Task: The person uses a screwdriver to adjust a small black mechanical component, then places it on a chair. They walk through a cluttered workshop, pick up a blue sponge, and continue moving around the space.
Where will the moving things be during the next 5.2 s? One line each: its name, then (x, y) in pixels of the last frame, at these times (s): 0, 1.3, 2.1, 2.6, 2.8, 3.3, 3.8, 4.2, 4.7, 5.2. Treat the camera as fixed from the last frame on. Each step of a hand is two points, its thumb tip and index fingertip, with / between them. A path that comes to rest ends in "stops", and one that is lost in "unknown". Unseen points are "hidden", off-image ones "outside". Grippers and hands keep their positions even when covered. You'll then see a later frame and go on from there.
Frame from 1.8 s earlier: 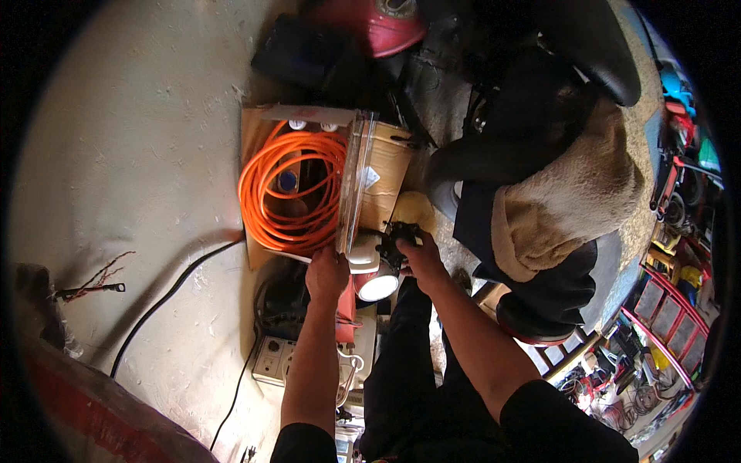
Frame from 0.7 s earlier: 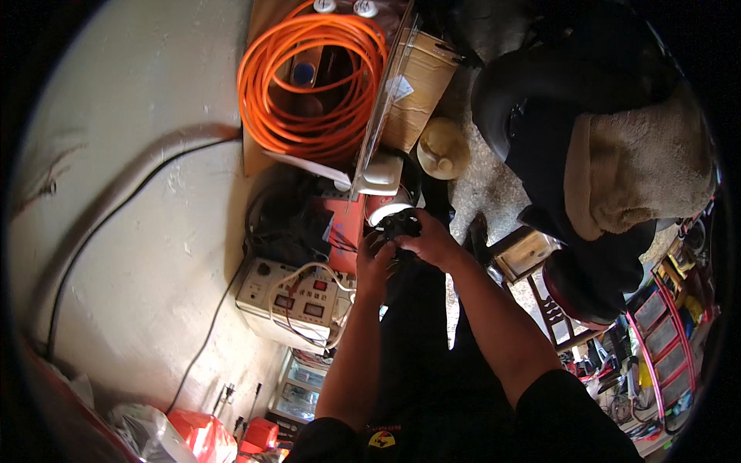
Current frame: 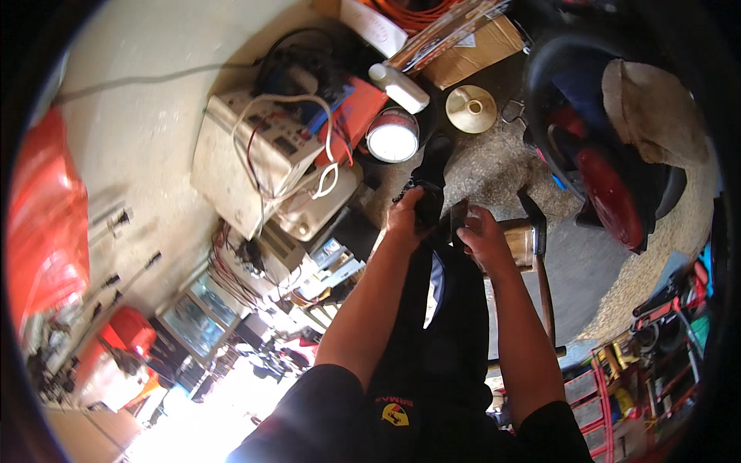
small black mechanical component: (425, 205) (375, 175) (357, 161) hidden hidden hidden hidden hidden hidden hidden
beige towel: (654, 113) (654, 113) (654, 113) (654, 113) (654, 113) (654, 113) (647, 92) (619, 407) outside outside
left hand: (418, 188)/(422, 193) (370, 156)/(358, 159) (368, 161)/(353, 152) (364, 164)/(358, 166) (385, 182)/(384, 182) (568, 164)/(559, 147) (642, 76)/(643, 61) (604, 437)/(629, 421) outside outside
right hand: (459, 231)/(470, 210) (446, 263)/(449, 256) (435, 268)/(438, 260) (435, 270)/(437, 261) (444, 271)/(447, 260) (510, 331)/(511, 320) (470, 356)/(472, 344) (555, 435)/(574, 398) outside outside

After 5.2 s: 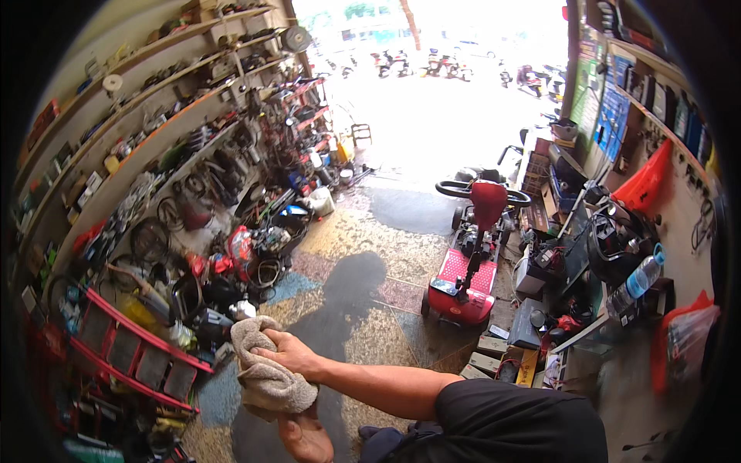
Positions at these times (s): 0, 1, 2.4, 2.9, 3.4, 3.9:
beige towel: (269, 370) (158, 389) hidden hidden hidden hidden
left hand: (277, 426)/(269, 390) (161, 414)/(163, 401) unknown
right hand: (251, 359)/(249, 346) (155, 402)/(164, 415) unknown

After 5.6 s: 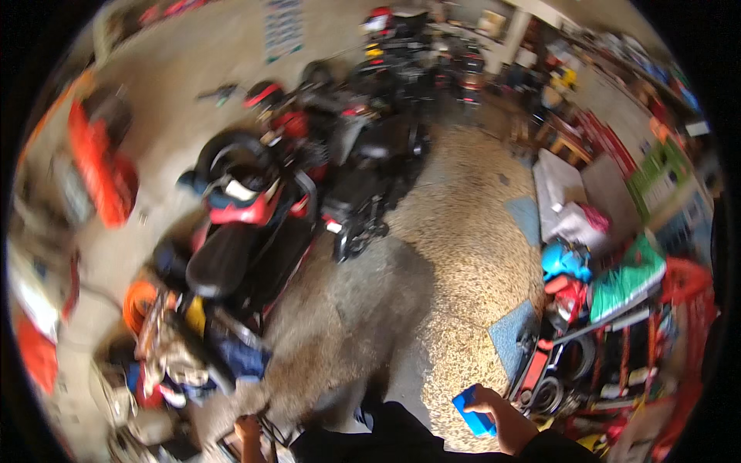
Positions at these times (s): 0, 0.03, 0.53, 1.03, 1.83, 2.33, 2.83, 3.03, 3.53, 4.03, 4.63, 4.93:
blue rectangular plastic bottle: (475, 411) (475, 416) (465, 438) (506, 369) (558, 228) (549, 192) (546, 143) (546, 144) (535, 119) (516, 78) (510, 69) (515, 68)
left hand: (251, 416)/(254, 418) (255, 407)/(256, 409) (358, 303)/(357, 304) (444, 207)/(439, 208) (454, 174)/(453, 175) (471, 129)/(471, 130) (466, 123)/(467, 122) (478, 104)/(478, 104) (497, 86)/(496, 87) (514, 74)/(512, 71) (510, 69)/(507, 69) (514, 67)/(512, 68)
right hand: (463, 412)/(475, 388) (464, 415)/(477, 394) (457, 438)/(464, 441) (508, 356)/(513, 367) (555, 218)/(562, 228) (547, 186)/(548, 195) (544, 138)/(545, 145) (542, 140)/(543, 145) (534, 116)/(532, 118) (516, 75)/(513, 78) (516, 66)/(512, 69) (518, 65)/(518, 67)

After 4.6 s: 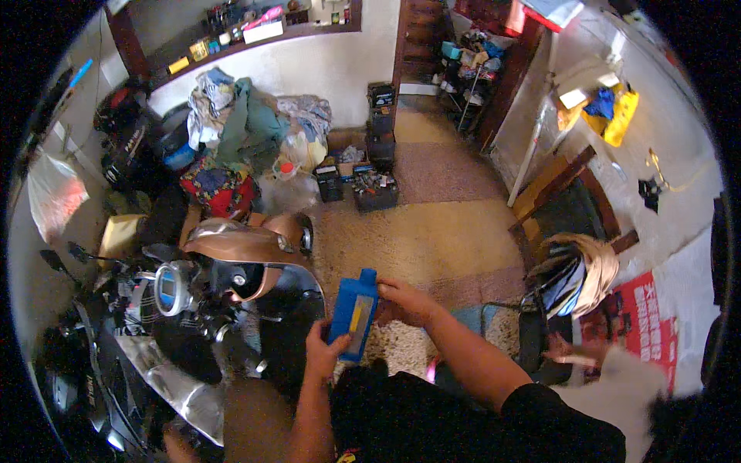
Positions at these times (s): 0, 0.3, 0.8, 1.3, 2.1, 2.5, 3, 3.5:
blue rectangular plastic bottle: (354, 316) (379, 214) (436, 143) (456, 95) (437, 48) (413, 49) (387, 56) (360, 52)
left hand: (350, 336)/(335, 323) (373, 231)/(364, 221) (424, 146)/(419, 141) (450, 96)/(443, 95) (434, 49)/(426, 51) (407, 45)/(397, 47) (373, 63)/(368, 69) (399, 90)/(401, 98)
right hand: (378, 286)/(364, 285) (391, 200)/(392, 194) (461, 134)/(461, 139) (473, 91)/(474, 96) (447, 47)/(445, 47) (421, 49)/(416, 49) (389, 54)/(384, 53) (355, 52)/(349, 53)

